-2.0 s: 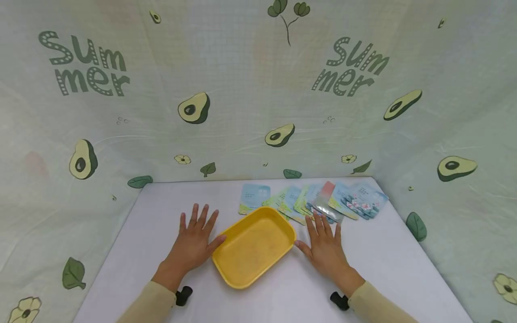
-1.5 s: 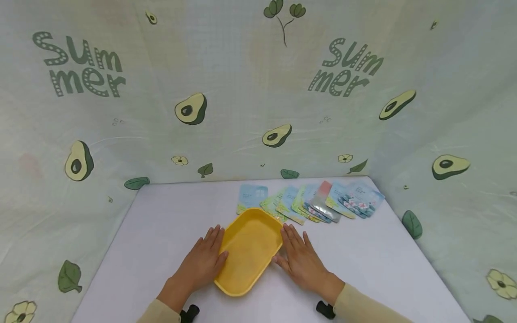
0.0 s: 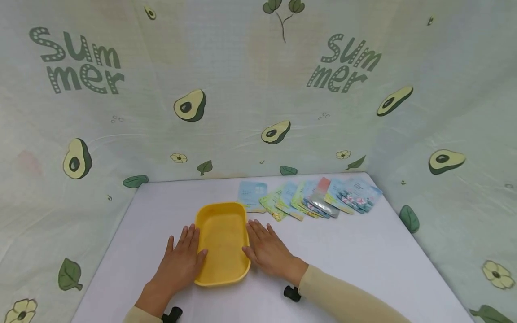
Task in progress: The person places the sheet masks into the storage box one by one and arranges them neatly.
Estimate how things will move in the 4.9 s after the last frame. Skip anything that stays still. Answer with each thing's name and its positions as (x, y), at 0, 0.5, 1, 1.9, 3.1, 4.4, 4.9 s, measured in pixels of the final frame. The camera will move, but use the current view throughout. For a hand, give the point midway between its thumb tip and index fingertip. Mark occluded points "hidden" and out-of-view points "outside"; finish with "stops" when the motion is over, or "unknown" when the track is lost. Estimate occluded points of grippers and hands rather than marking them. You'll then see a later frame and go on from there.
yellow plastic storage tray: (222, 244) (220, 242) (220, 242) (220, 242) (224, 240) (234, 239) (234, 239)
blue lotus-print sheet mask: (360, 195) (360, 195) (360, 192) (343, 193) (299, 224) stops
right hand: (246, 239) (263, 231) (340, 200) (338, 206) (301, 251) (306, 235) (305, 218)

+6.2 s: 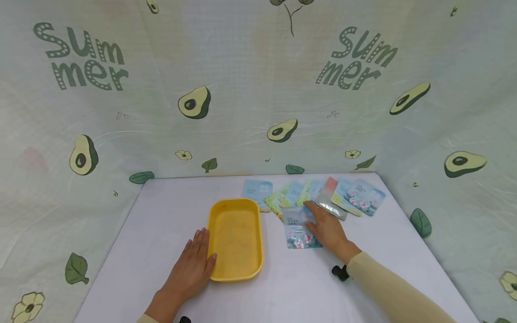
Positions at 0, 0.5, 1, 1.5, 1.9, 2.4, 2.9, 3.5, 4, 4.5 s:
blue lotus-print sheet mask: (302, 227) (303, 227) (304, 221) (289, 207) (254, 212) (234, 229) (232, 232) (233, 234) (235, 233) (237, 236)
right hand: (308, 216) (308, 216) (312, 205) (298, 190) (264, 198) (240, 214) (237, 220) (239, 223) (248, 219) (269, 207)

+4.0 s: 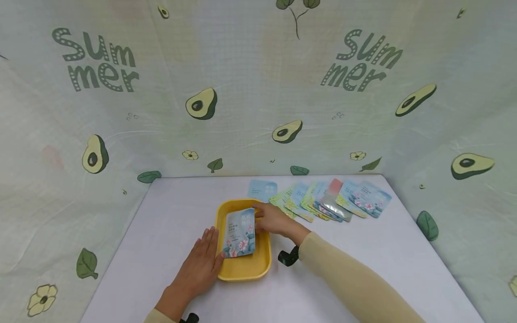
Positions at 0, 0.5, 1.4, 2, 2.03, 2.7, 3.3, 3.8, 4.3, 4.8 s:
blue lotus-print sheet mask: (370, 198) (370, 198) (372, 196) (344, 202) (342, 204) (322, 224) (321, 224) (321, 224) (320, 223) (316, 226)
right hand: (253, 219) (274, 206) (355, 203) (332, 222) (331, 224) (315, 242) (327, 219) stops

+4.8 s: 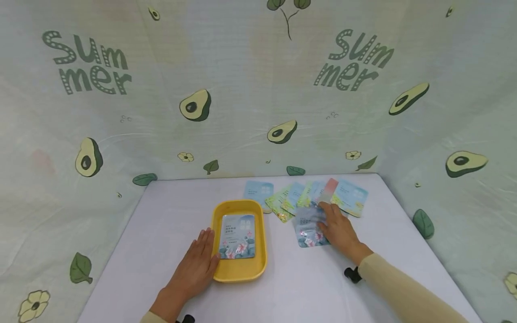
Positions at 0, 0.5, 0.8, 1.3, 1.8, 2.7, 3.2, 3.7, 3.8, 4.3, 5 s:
blue lotus-print sheet mask: (312, 226) (313, 222) (315, 220) (312, 213) (292, 208) (236, 228) (235, 232) stops
right hand: (321, 216) (321, 212) (325, 208) (321, 200) (302, 194) (242, 212) (239, 218) (240, 219) (242, 216) (278, 201) (340, 202)

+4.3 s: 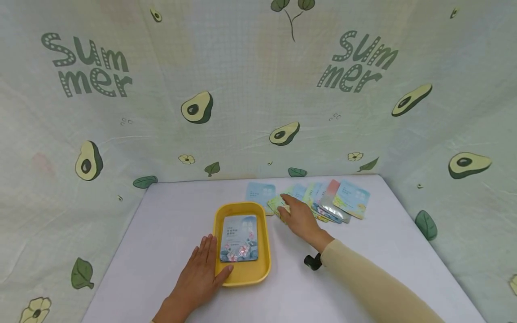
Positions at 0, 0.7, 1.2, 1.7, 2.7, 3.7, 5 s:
blue and yellow sheet mask: (352, 199) (352, 198) (342, 200) (333, 214) (333, 218) (333, 217) (325, 217)
right hand: (281, 204) (343, 203) (332, 215) (326, 234) (333, 211) (338, 208) (335, 207)

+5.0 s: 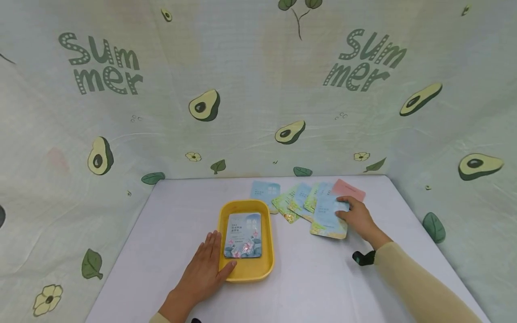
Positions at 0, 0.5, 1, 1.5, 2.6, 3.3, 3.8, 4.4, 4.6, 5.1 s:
blue and yellow sheet mask: (330, 216) (321, 213) (301, 210) (265, 215) (241, 231) (243, 233) stops
right hand: (340, 207) (330, 202) (308, 199) (271, 204) (243, 220) (253, 214) (258, 212) (316, 199) (335, 200) (336, 209)

